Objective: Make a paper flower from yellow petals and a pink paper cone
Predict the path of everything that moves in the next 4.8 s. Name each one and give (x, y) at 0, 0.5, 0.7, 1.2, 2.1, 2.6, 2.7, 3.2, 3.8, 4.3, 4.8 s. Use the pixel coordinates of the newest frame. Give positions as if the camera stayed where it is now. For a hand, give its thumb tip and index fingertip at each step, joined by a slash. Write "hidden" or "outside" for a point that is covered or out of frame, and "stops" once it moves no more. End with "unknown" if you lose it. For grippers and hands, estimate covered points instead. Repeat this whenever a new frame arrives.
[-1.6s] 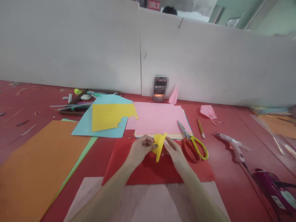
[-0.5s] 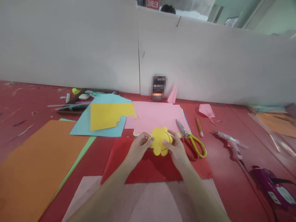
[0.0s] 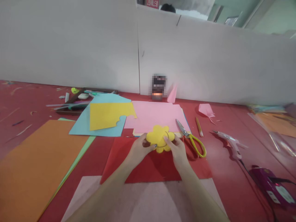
yellow paper petal cutout: (160, 138) (158, 139) (159, 139) (157, 139) (159, 137) (157, 135) (157, 136) (155, 138) (156, 137) (157, 135) (157, 133)
left hand: (156, 145)/(154, 138) (154, 142)/(154, 143) (154, 141)/(153, 142) (151, 139)/(147, 145) (149, 135)/(148, 141) (150, 137)/(151, 139) (150, 137)/(150, 139) (150, 136)/(149, 140) (147, 135)/(145, 143) (145, 132)/(147, 136) (148, 134)/(148, 140)
right hand: (166, 139)/(166, 136) (164, 139)/(165, 139) (165, 138)/(165, 141) (165, 139)/(163, 140) (169, 136)/(169, 141) (171, 135)/(171, 145) (170, 135)/(171, 145) (165, 139)/(164, 142) (170, 136)/(168, 145) (169, 135)/(168, 139) (168, 136)/(167, 138)

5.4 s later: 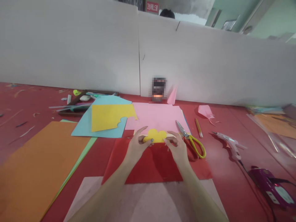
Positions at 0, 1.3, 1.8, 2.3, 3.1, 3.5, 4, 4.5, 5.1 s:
yellow paper petal cutout: (157, 136) (154, 139) (154, 140) (156, 139) (156, 141) (156, 142) (156, 143) stops
pink paper cone: (172, 97) (172, 97) (171, 96) (174, 118) (157, 148) (155, 145) (157, 145) (156, 147) (156, 147)
left hand: (152, 139)/(147, 127) (164, 158)/(163, 141) (160, 159)/(162, 141) (146, 140)/(149, 132) (145, 142)/(148, 134) (147, 144)/(151, 140) (147, 146)/(153, 143) (145, 146)/(152, 143) (142, 143)/(149, 144)
right hand: (165, 140)/(167, 133) (176, 101)/(178, 99) (176, 85)/(177, 84) (190, 106)/(187, 109) (170, 145)/(164, 139) (164, 147)/(161, 138) (166, 148)/(163, 138) (170, 144)/(168, 143) (165, 150)/(163, 152)

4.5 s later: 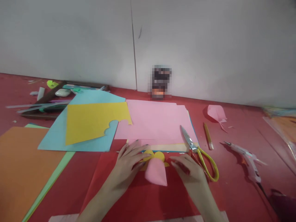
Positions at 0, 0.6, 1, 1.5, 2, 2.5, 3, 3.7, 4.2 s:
yellow paper petal cutout: (154, 157) (152, 158) (152, 158) (152, 158) (151, 157) (148, 157) (152, 157) (148, 156) (144, 160)
pink paper cone: (156, 172) (156, 172) (156, 172) (150, 179) (151, 179) (155, 172) (155, 173) (153, 171) (160, 159)
right hand: (174, 162)/(171, 160) (166, 169)/(164, 170) (170, 166)/(168, 167) (158, 197)/(159, 160) (152, 190)/(152, 165) (155, 183)/(156, 160) (176, 167)/(171, 152) (153, 192)/(156, 158) (160, 169)/(162, 152)

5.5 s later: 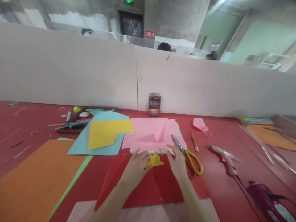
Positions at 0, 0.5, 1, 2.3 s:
yellow paper petal cutout: (154, 160) (147, 150) (148, 151) (146, 136)
scissors with yellow and red handles: (184, 152) (184, 152) (184, 152) (187, 141)
left hand: (151, 165)/(151, 163) (141, 151)/(142, 151) (150, 156)/(149, 154) (150, 141)/(150, 142)
right hand: (169, 150)/(167, 147) (168, 150)/(163, 149) (157, 157)/(155, 158) (175, 144)/(179, 136)

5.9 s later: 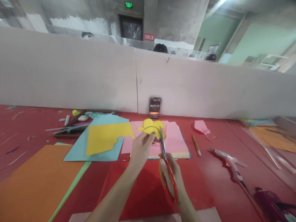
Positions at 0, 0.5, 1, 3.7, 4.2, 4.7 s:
yellow paper petal cutout: (153, 128) (151, 127) (156, 130) (153, 132) (156, 137) (156, 137)
left hand: (155, 133)/(157, 136) (152, 132)/(154, 138) (154, 135)/(155, 143) (150, 136)/(148, 145) (152, 140)/(148, 149) (152, 141)/(150, 149)

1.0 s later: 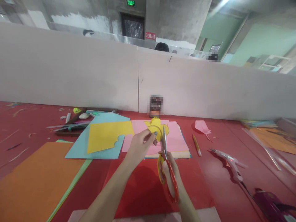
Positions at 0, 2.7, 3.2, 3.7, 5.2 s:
yellow paper petal cutout: (157, 129) (154, 131) (157, 135) (157, 136) (153, 135)
left hand: (155, 134)/(156, 142) (151, 135)/(149, 144) (153, 139)/(149, 147) (153, 140)/(151, 148) (150, 134)/(147, 142)

